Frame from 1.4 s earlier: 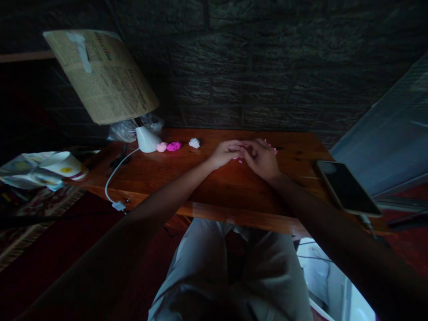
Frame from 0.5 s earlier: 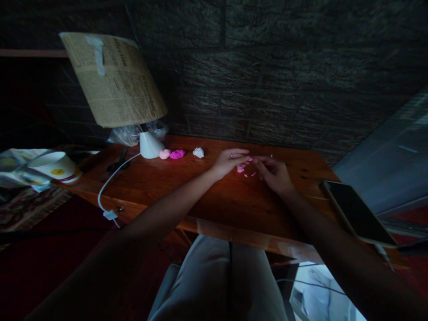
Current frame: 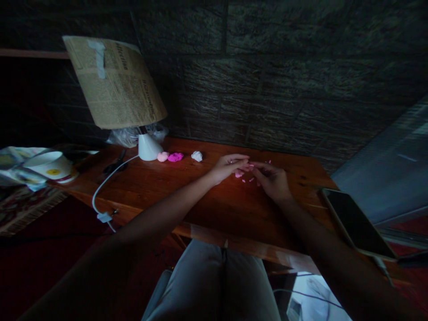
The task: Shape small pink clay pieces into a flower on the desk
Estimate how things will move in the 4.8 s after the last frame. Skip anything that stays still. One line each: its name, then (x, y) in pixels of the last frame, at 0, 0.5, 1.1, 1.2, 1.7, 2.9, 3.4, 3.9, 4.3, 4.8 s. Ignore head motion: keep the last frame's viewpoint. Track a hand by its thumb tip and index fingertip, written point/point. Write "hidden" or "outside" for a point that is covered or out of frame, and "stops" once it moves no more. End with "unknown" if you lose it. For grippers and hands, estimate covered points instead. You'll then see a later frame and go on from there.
small pink clay flower: (251, 165) (252, 165) (253, 164) (255, 164) (251, 163) (245, 155) (248, 158) stops
left hand: (248, 161)/(250, 157) (241, 154)/(243, 156) (251, 168)/(254, 162) (252, 170)/(256, 163) (251, 168)/(254, 163) (246, 156)/(244, 160) stops
right hand: (250, 167)/(248, 165) (253, 165)/(252, 167) (253, 165)/(251, 167) (252, 165)/(249, 168) (250, 165)/(245, 168) (248, 154)/(244, 152) (249, 157)/(244, 163) stops

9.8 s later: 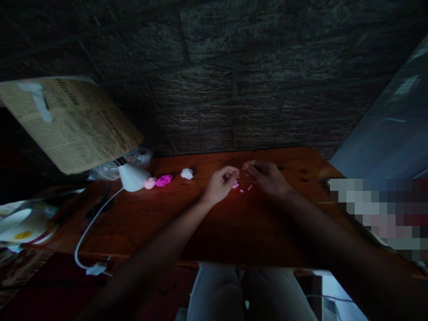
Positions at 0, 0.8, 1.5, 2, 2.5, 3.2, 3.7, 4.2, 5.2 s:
small pink clay flower: (245, 167) (248, 163) (253, 160) (248, 165) (243, 166) stops
elongated pink clay petal: (250, 187) (246, 178) (243, 170) (242, 169) (242, 168) hidden hidden hidden hidden
left hand: (239, 173)/(240, 175) (251, 186)/(249, 188) (243, 172)/(244, 171) (242, 171)/(243, 170) (241, 170)/(242, 170) (242, 171)/(242, 171) (241, 170)/(242, 170) stops
right hand: (242, 164)/(241, 169) (244, 164)/(244, 157) (247, 162)/(250, 159) (247, 163)/(246, 163) stops

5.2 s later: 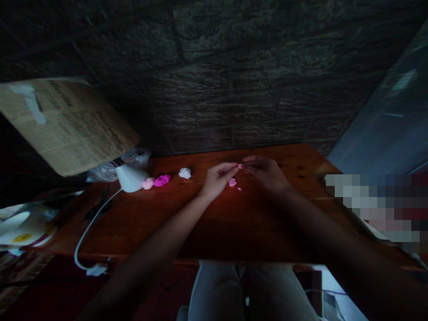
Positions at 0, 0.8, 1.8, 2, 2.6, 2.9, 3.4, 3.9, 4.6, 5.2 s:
right hand: (242, 167)/(241, 161) (241, 167)/(241, 162) (240, 169)/(239, 163) (240, 168)/(238, 163) (239, 167)/(237, 165) stops

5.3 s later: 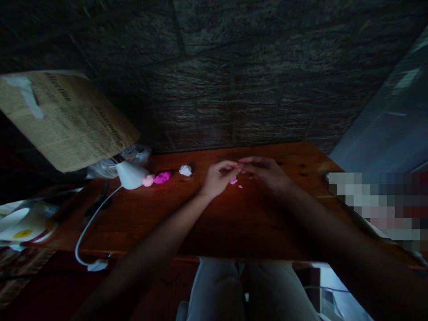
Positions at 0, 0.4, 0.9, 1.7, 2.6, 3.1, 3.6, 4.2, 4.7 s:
small pink clay flower: (239, 168) (240, 166) (240, 165) (239, 165) (239, 165) (238, 165) (237, 166) (238, 165) (233, 161)
left hand: (241, 169)/(240, 168) (241, 168)/(241, 167) (241, 168)/(240, 167) (240, 168)/(240, 167) (240, 168)/(239, 168) (239, 169)/(239, 166) (240, 168)/(240, 167) (240, 168)/(239, 168) (235, 162)/(234, 163)

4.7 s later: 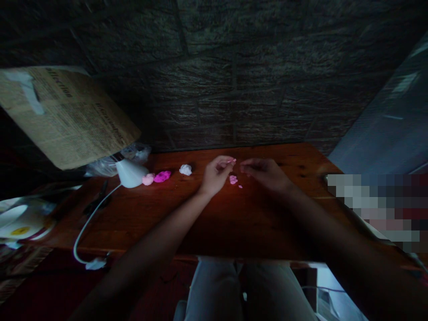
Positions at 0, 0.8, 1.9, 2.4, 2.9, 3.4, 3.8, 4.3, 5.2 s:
tiny pink clay petal: (240, 186) (241, 174) (242, 164) hidden hidden hidden hidden hidden hidden

